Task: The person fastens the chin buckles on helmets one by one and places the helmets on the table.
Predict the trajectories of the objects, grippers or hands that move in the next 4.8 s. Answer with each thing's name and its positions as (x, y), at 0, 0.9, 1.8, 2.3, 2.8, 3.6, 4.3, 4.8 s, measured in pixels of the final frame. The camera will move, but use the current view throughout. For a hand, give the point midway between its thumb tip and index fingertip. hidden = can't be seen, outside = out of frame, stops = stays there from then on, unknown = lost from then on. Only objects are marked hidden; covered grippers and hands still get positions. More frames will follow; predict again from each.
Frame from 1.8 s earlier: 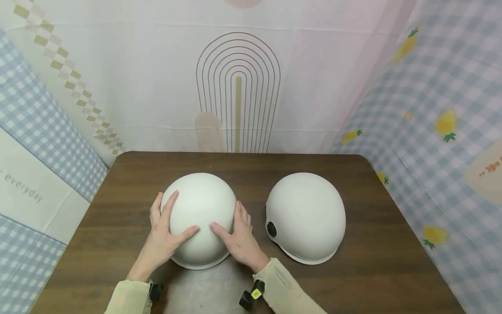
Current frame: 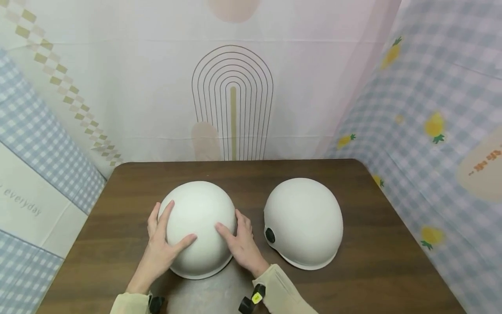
left hand: (185, 217) (179, 216) (175, 216) (173, 215) (173, 215) (169, 215) stops
right hand: (230, 215) (229, 211) (227, 210) (224, 208) stops

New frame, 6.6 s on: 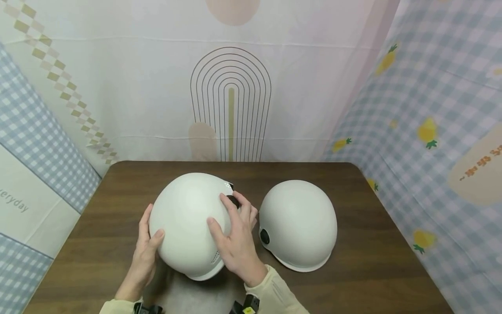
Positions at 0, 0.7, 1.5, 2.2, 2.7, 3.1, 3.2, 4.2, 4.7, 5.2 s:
right hand: (215, 206) (212, 207) (205, 207) unknown

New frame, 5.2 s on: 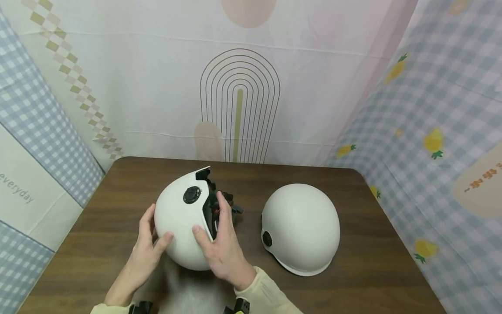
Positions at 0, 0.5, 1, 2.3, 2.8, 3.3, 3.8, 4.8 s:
left hand: (166, 215) (167, 213) (171, 211) (155, 208) (151, 213) (152, 216) (157, 220) (167, 208)
right hand: (208, 207) (192, 222) (191, 222) (214, 215) (216, 218) (218, 215) stops

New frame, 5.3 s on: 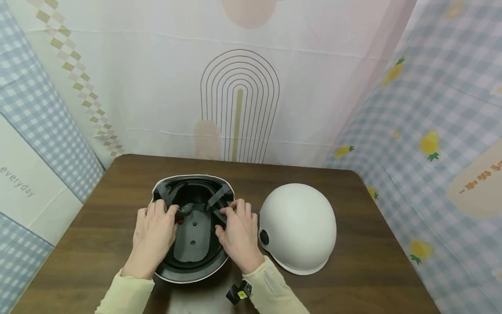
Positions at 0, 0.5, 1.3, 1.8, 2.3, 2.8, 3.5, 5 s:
left hand: (179, 213) (170, 199) (159, 189) (164, 190) (165, 193) (179, 201) (175, 195) (182, 205)
right hand: (221, 218) (223, 214) (202, 213) (189, 224) (204, 209) (212, 206) (219, 206) (210, 197)

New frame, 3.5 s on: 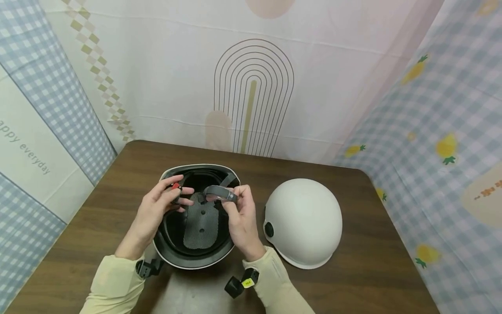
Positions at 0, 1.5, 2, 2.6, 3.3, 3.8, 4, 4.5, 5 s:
left hand: (185, 183) (192, 193) (200, 200) stops
right hand: (227, 197) (219, 188) (224, 188) (218, 194) (217, 196) (211, 199) stops

